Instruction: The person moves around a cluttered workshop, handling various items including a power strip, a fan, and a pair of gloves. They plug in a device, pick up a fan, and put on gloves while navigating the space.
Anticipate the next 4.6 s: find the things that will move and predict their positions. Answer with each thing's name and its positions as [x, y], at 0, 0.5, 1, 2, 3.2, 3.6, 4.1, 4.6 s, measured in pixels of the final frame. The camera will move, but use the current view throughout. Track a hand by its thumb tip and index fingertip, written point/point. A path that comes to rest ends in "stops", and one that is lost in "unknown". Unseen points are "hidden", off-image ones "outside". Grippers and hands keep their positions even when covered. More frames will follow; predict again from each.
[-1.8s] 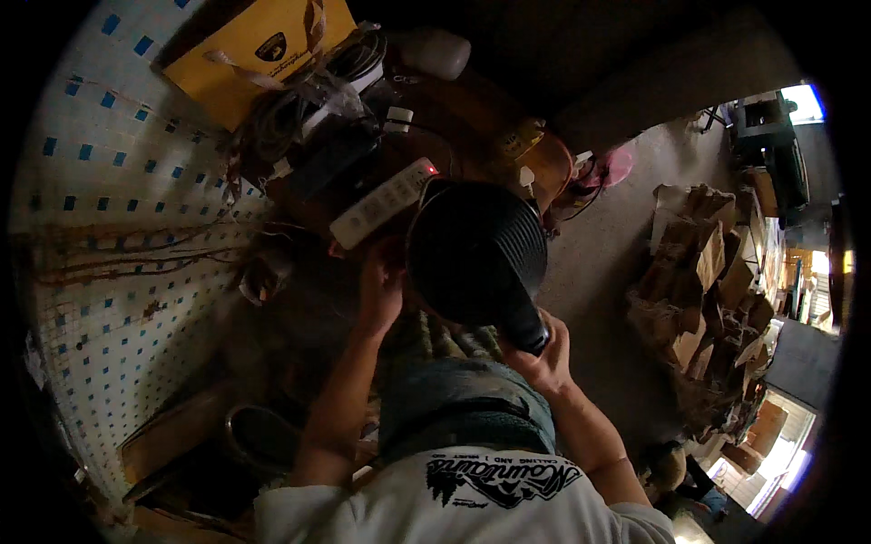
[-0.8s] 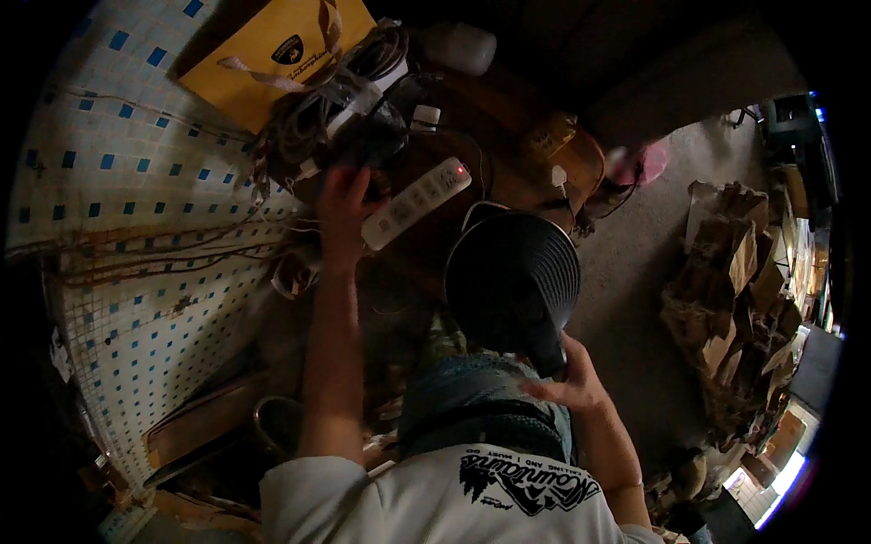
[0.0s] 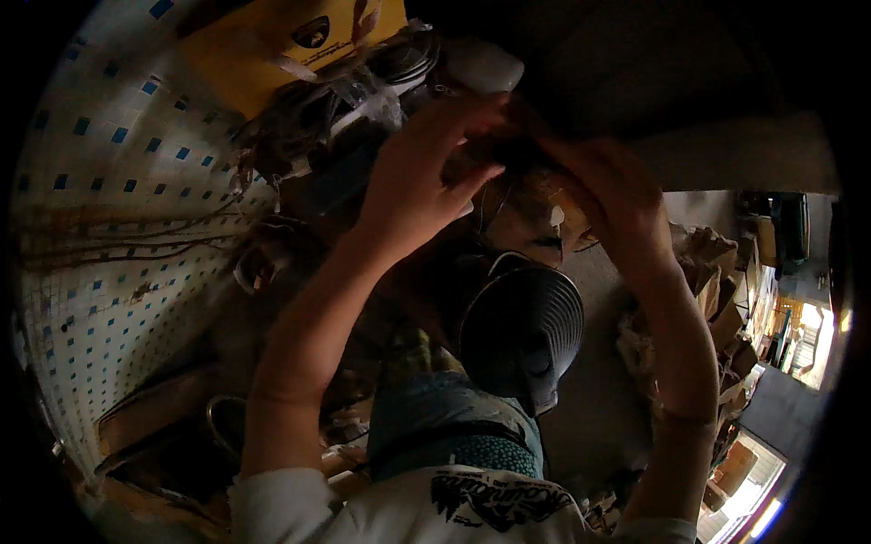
black power cord with plug: [501, 139] [465, 131] [439, 154] [427, 197] [437, 209] [434, 195] [436, 175] [447, 184]
left hand: [500, 177]/[509, 110] [431, 213]/[422, 183] [450, 193]/[440, 176] [436, 207]/[433, 205] [433, 197]/[426, 199] [434, 191]/[424, 190] [447, 196]/[434, 192] [449, 208]/[438, 199]
right hand: [567, 181]/[553, 143] [496, 178]/[477, 181] [448, 180]/[431, 169] [451, 210]/[444, 184] [474, 205]/[461, 191] [447, 215]/[437, 197] [432, 208]/[432, 146] [455, 215]/[454, 191]

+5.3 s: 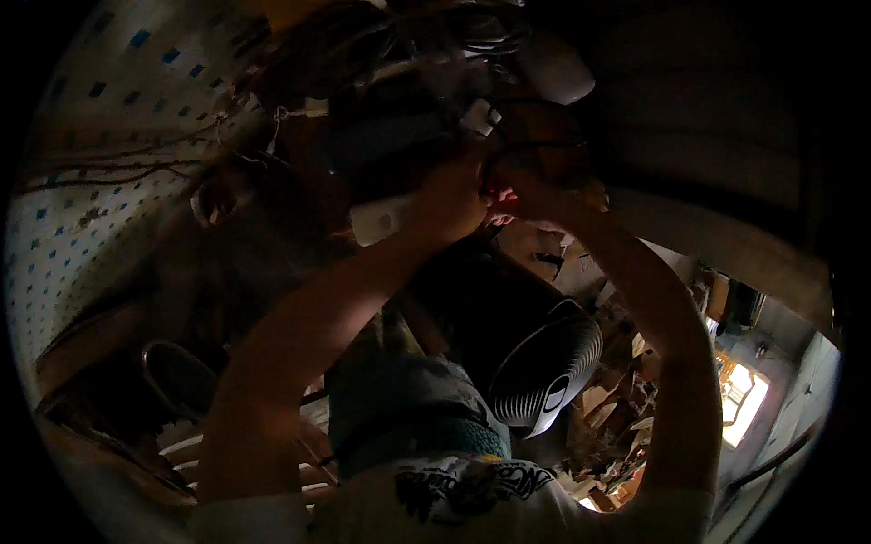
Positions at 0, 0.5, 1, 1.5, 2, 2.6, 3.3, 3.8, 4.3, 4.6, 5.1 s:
white power strip: [401, 218] [429, 209] [428, 188] [453, 182] [409, 208] [411, 218] [402, 215] [404, 194] [406, 182] [392, 188] [400, 203]
black power cord with plug: [487, 184] [484, 196] [469, 189] [453, 182] [434, 175] [442, 179] [461, 185] [456, 202] stops
left hand: [494, 193]/[481, 175] [455, 228]/[448, 192] [474, 196]/[463, 184] [489, 191]/[480, 184] [441, 203]/[435, 201] [443, 219]/[441, 202] [434, 209]/[432, 201] [415, 203]/[417, 179] [423, 201]/[423, 166] [393, 212]/[407, 179] [341, 240]/[339, 224]
right hand: [487, 214]/[486, 196] [494, 211]/[492, 192] [483, 203]/[489, 183] [497, 201]/[492, 182] [448, 171]/[444, 160] [443, 176]/[442, 160] [454, 169]/[458, 163] [471, 148]/[468, 138] [559, 374]/[538, 368] [512, 408]/[507, 375] [509, 412]/[503, 379]

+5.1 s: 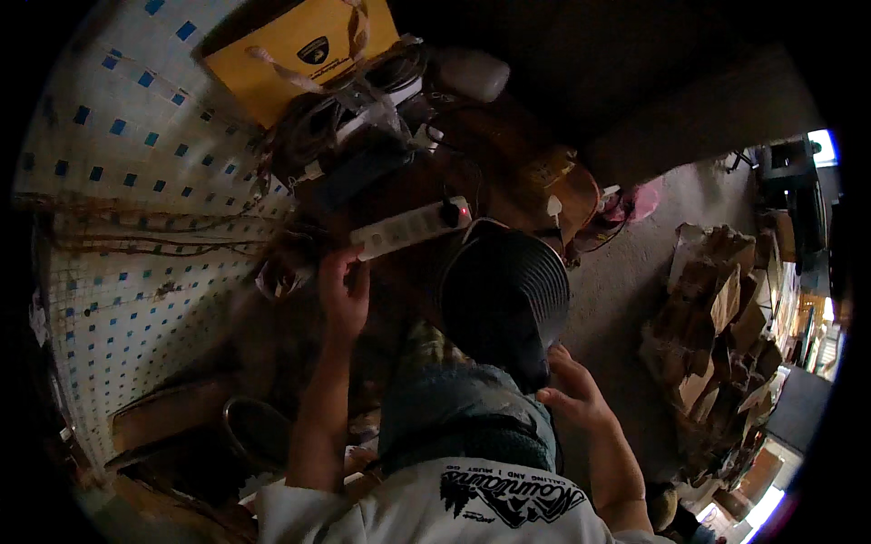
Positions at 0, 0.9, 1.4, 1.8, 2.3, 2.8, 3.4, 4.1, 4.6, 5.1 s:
blue power bank with cable: [361, 173] [361, 173] [361, 173] [361, 173] [367, 162] [343, 176] [299, 308] [292, 387] [502, 441] [593, 474]
white USB charger: [427, 137] [427, 137] [427, 137] [427, 137] [427, 137] [427, 137] [442, 99] [473, 24] [558, 487] [644, 473]
left hand: [365, 266]/[359, 252] [353, 281]/[348, 267] [424, 197]/[425, 181] [381, 199]/[380, 181] [388, 192]/[366, 149] [347, 195]/[318, 152] [306, 311]/[279, 260] [279, 397]/[286, 319] [553, 464]/[492, 412] [621, 448]/[622, 444]
right hand: [536, 397]/[531, 368] [577, 299]/[569, 293] [552, 342]/[550, 328] [554, 348]/[553, 338] [540, 229]/[539, 218] [528, 178]/[527, 165] [431, 148]/[429, 138] [457, 47]/[458, 41] [561, 508]/[557, 471] [640, 488]/[646, 462]

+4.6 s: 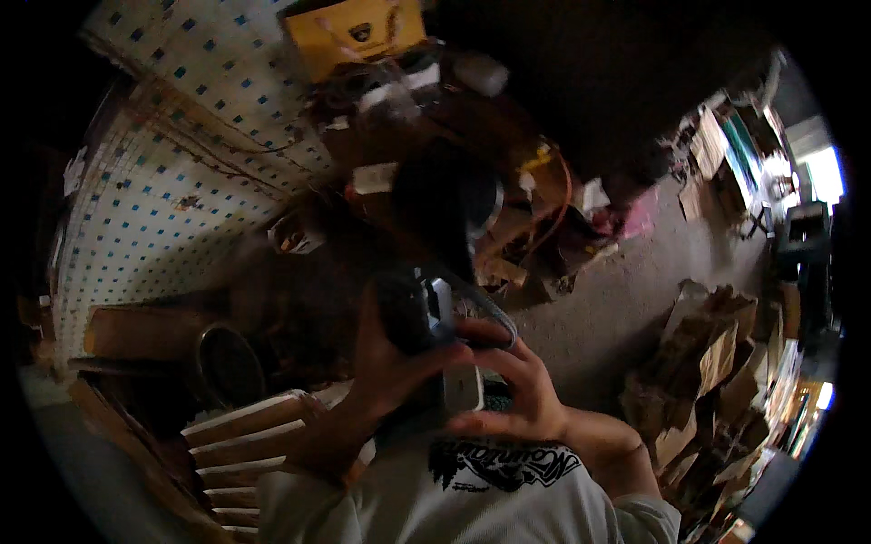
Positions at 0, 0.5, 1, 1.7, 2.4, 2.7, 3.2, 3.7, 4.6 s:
blue power bank with cable: [415, 316] [530, 452] [541, 498] [559, 502] [563, 502] [561, 503] [548, 474] [391, 397] [335, 139]
white USB charger: [463, 388] [589, 468] [582, 488] [591, 468] [591, 469] [589, 469] [624, 424] [551, 430] [378, 177]
left hand: [461, 354]/[413, 281] [563, 425]/[567, 428] [567, 479]/[578, 465] [590, 468]/[589, 459] [593, 464]/[587, 459] [591, 465]/[581, 467] [560, 444]/[561, 443] [402, 424]/[411, 355] [343, 155]/[344, 124]
right hand: [463, 421]/[462, 358] [582, 487]/[593, 454] [572, 504]/[587, 478] [575, 479]/[606, 456] [574, 477]/[612, 458] [573, 478]/[608, 457] [617, 433]/[636, 416] [540, 436]/[546, 407] [369, 183]/[391, 164]

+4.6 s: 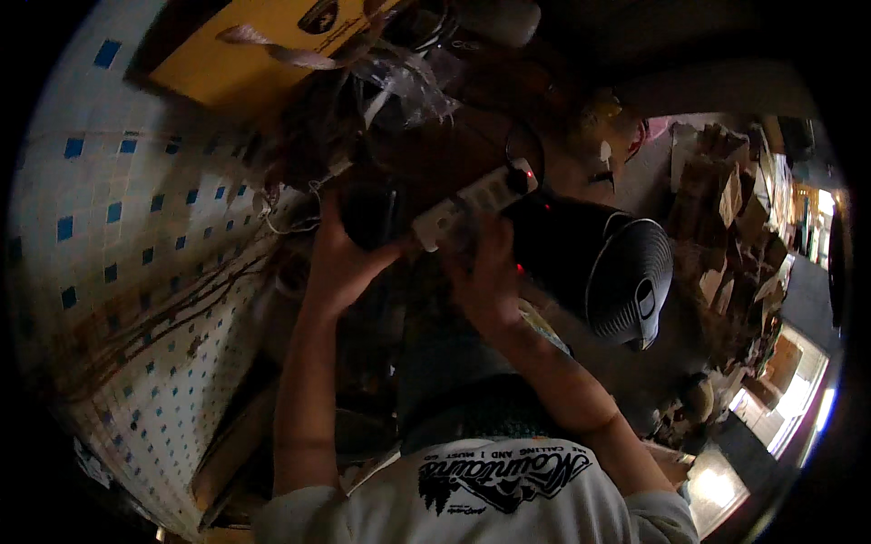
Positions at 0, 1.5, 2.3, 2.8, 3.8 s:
blue power bank with cable: [370, 215] [392, 206] [388, 245] [388, 212] [433, 145]
left hand: [410, 242]/[362, 181] [425, 232]/[389, 176] [416, 264]/[369, 213] [428, 228]/[378, 180] [448, 169]/[419, 116]
right hand: [453, 249]/[475, 214] [456, 257]/[491, 232] [467, 243]/[491, 215] [462, 242]/[484, 215] [447, 350]/[461, 301]

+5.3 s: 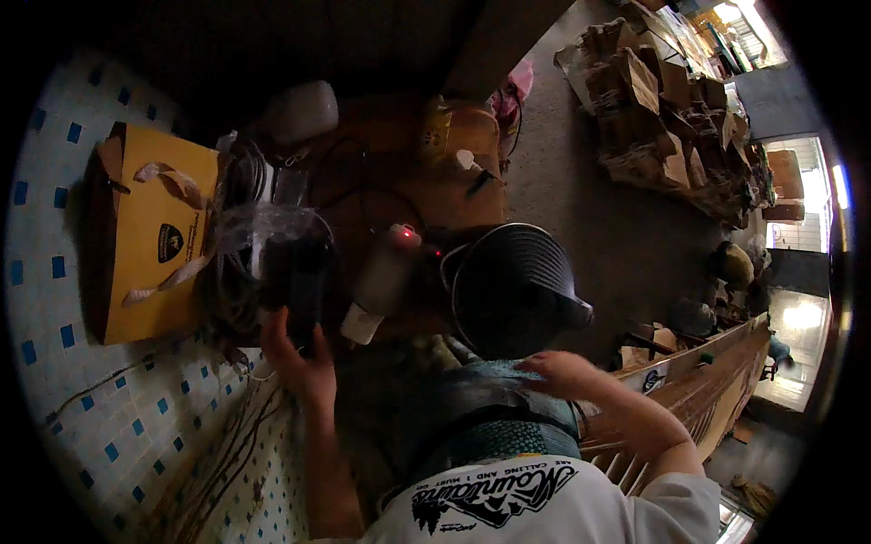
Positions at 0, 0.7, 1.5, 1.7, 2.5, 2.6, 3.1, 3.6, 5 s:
small white plug: [465, 160] [459, 166] [444, 135] [446, 134] [432, 136] stops
left hand: [314, 328]/[283, 309] [394, 424]/[385, 418] [432, 417]/[428, 417] [437, 417]/[432, 415] [437, 412]/[430, 407] [436, 413]/[429, 407] [423, 401]/[416, 397] [405, 416]/[400, 412] [388, 419]/[389, 416]
right hand: [527, 384]/[522, 369] [464, 175]/[459, 152] [447, 140]/[433, 121] [451, 141]/[435, 121] [446, 135]/[428, 128] [444, 137]/[427, 129] [442, 138]/[428, 132] [463, 142]/[452, 130] [470, 159]/[446, 137]

